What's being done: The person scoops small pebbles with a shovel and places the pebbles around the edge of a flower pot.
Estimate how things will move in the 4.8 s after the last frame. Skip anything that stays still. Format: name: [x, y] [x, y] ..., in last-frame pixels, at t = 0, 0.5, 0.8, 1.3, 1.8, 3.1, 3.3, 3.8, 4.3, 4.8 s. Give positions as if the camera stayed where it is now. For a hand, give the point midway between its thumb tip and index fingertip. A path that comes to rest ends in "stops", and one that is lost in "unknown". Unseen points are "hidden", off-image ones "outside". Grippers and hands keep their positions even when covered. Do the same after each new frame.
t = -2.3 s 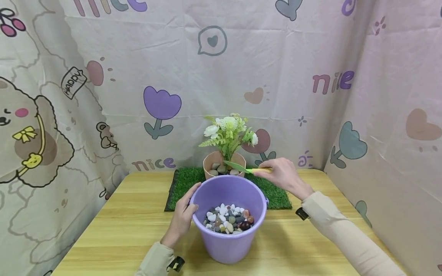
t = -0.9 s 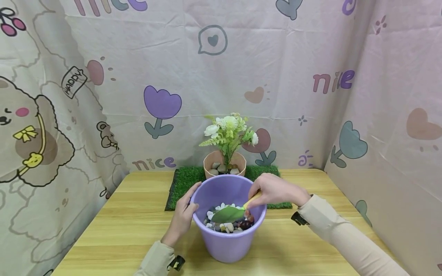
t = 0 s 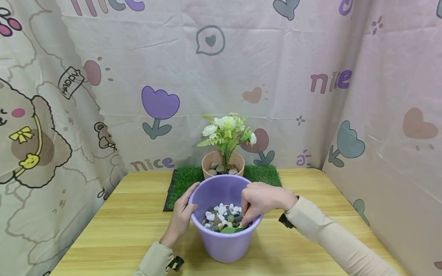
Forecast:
green shovel with yellow handle: [238, 228] [235, 226] [235, 211] [239, 225] [239, 226] [237, 207] [237, 205] [236, 201] [233, 203] [233, 204]
large black oval pebble: hidden hidden [226, 226] hidden hidden [228, 205] [227, 202] [224, 199] stops
right hand: [243, 226] [238, 224] [239, 214] [241, 222] [241, 224] [242, 207] [243, 206] [241, 202] [237, 202] [238, 205]

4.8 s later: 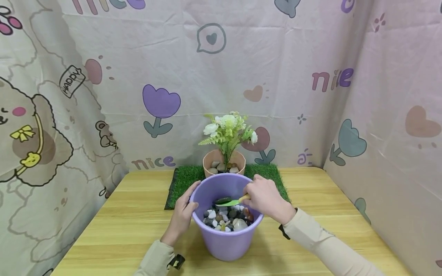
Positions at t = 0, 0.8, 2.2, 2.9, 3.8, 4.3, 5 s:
green shovel with yellow handle: [234, 202] [234, 202] [231, 197] [231, 193] [239, 187] [240, 183] [240, 168]
large black oval pebble: [223, 200] [222, 200] [212, 197] [210, 190] [221, 185] [222, 181] [225, 164]
right hand: [239, 204] [239, 203] [237, 197] [237, 194] [246, 190] [248, 186] [246, 170]

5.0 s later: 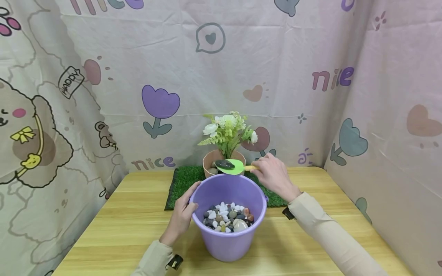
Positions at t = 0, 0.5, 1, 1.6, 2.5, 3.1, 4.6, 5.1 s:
green shovel with yellow handle: [240, 168] [235, 166] [231, 163] [234, 165] [239, 172] [246, 216] [240, 206] [235, 201]
large beige oval pebble: [240, 225] [240, 225] [240, 225] [240, 225] [240, 225] hidden [221, 205] [219, 203]
right hand: [246, 170] [238, 168] [237, 165] [239, 169] [246, 174] [250, 207] [248, 203] [239, 201]

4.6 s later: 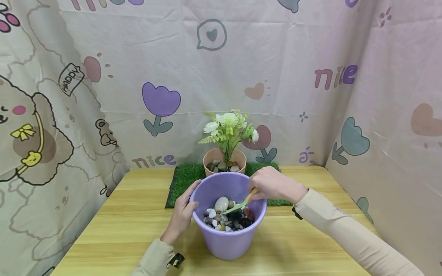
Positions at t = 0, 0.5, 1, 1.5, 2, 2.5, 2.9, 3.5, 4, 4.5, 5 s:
green shovel with yellow handle: [240, 205] [235, 200] [236, 199] [233, 198] [232, 196] [231, 195] [230, 192] [234, 189] [240, 185] [247, 173] [248, 167]
large beige oval pebble: [222, 204] [219, 202] [218, 203] [215, 200] [212, 197] [209, 196] [207, 192] [212, 186] [217, 181] [227, 167] [235, 160]
right hand: [248, 202] [239, 200] [240, 200] [237, 199] [237, 196] [236, 194] [236, 193] [241, 191] [247, 186] [253, 176] [253, 170]

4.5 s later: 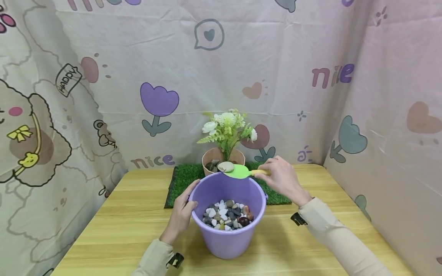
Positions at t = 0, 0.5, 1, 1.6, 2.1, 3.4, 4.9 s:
green shovel with yellow handle: [246, 172] [247, 166] [246, 165] [245, 164] [244, 165] [245, 203] [244, 197]
large beige oval pebble: [226, 166] [233, 159] [234, 159] [233, 166] stops
right hand: [252, 175] [252, 169] [249, 169] [249, 168] [249, 168] [247, 196] [245, 195]

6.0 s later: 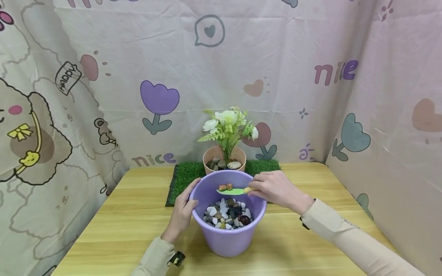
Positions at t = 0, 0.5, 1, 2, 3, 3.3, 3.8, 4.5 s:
green shovel with yellow handle: [240, 191] [238, 187] [235, 184] [239, 177] [243, 162] [242, 159] [243, 157] [242, 167]
small reddish pebble: [222, 187] [216, 185] [212, 184] [215, 176] [226, 163] [223, 163] hidden hidden
small round brown pebble: [229, 186] [222, 182] [220, 184] [227, 177] [232, 164] [230, 162] hidden hidden
right hand: [245, 194] [245, 187] [243, 184] [248, 180] [250, 163] [248, 160] [249, 157] [250, 173]

